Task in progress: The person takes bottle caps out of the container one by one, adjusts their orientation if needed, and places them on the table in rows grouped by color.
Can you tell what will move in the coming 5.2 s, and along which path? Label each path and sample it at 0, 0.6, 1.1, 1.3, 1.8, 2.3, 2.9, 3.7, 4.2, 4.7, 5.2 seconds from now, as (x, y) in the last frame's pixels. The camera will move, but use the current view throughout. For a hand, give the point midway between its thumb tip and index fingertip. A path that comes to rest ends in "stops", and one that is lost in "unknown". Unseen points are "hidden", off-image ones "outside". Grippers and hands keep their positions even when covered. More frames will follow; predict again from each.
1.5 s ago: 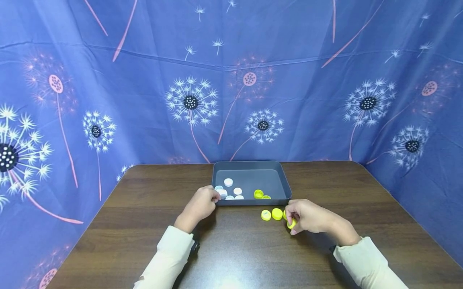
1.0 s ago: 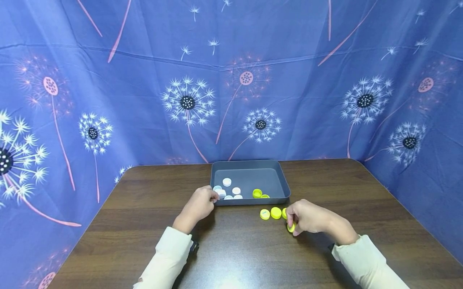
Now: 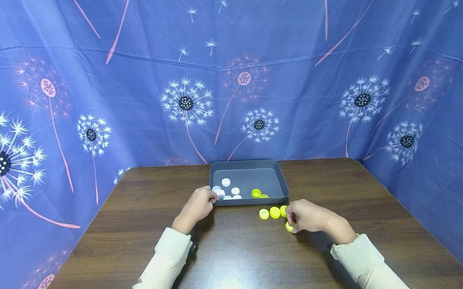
right hand: (298, 232) (297, 230) (297, 230) (297, 229) (295, 227) (286, 203) (264, 195) stops

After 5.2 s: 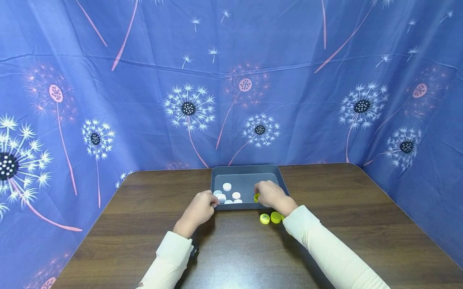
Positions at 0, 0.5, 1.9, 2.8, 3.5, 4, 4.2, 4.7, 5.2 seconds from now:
plain yellow bottle cap: (257, 197) (257, 197) (268, 198) (279, 213) (278, 226) (279, 227) (279, 227) stops
right hand: (262, 199) (262, 199) (271, 201) (285, 217) (285, 229) (285, 231) (285, 232) (284, 238) (285, 236)

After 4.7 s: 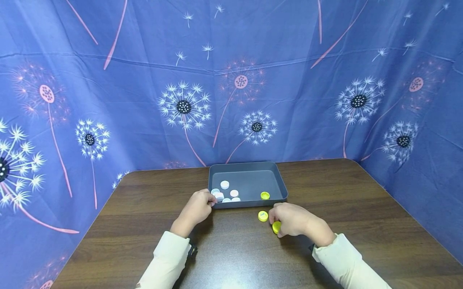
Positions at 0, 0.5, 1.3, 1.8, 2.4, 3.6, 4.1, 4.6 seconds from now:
right hand: (282, 235) (283, 234) (282, 229) (277, 205) (272, 191) (270, 199) stops

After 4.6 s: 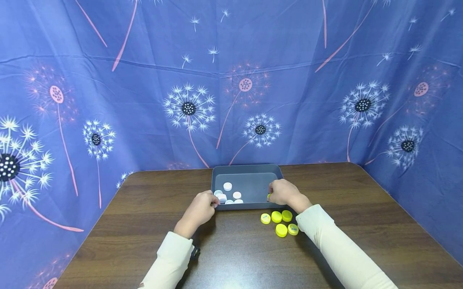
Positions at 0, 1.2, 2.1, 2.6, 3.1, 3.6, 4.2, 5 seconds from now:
yellow bottle cap with printed logo: (268, 197) (269, 194) (275, 194) (266, 212) (269, 229) stops
right hand: (275, 200) (271, 196) (279, 199) (271, 218) (274, 233) (274, 234) (274, 233) (273, 212)

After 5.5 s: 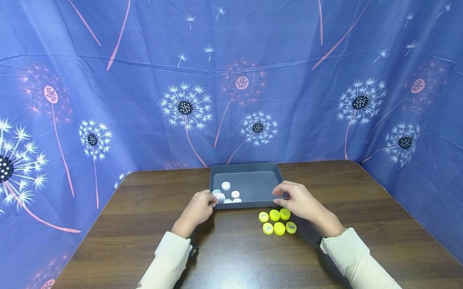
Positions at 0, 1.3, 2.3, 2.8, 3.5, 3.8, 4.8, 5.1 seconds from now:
left hand: (218, 206) (218, 206) (232, 196) (244, 204) stops
right hand: (278, 200) (286, 203) stops

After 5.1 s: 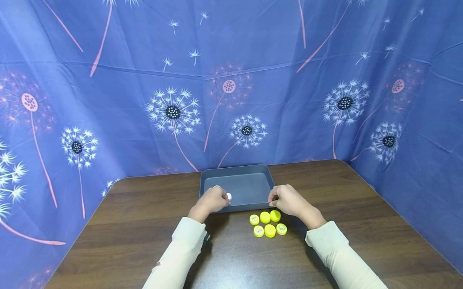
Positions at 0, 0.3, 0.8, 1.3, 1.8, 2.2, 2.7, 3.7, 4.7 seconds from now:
white bottle cap: hidden hidden hidden (228, 200) (234, 212) (238, 223) stops
left hand: (231, 207) (232, 207) (231, 205) (235, 202) (238, 217) (239, 228) (240, 227) (241, 224) (233, 196)

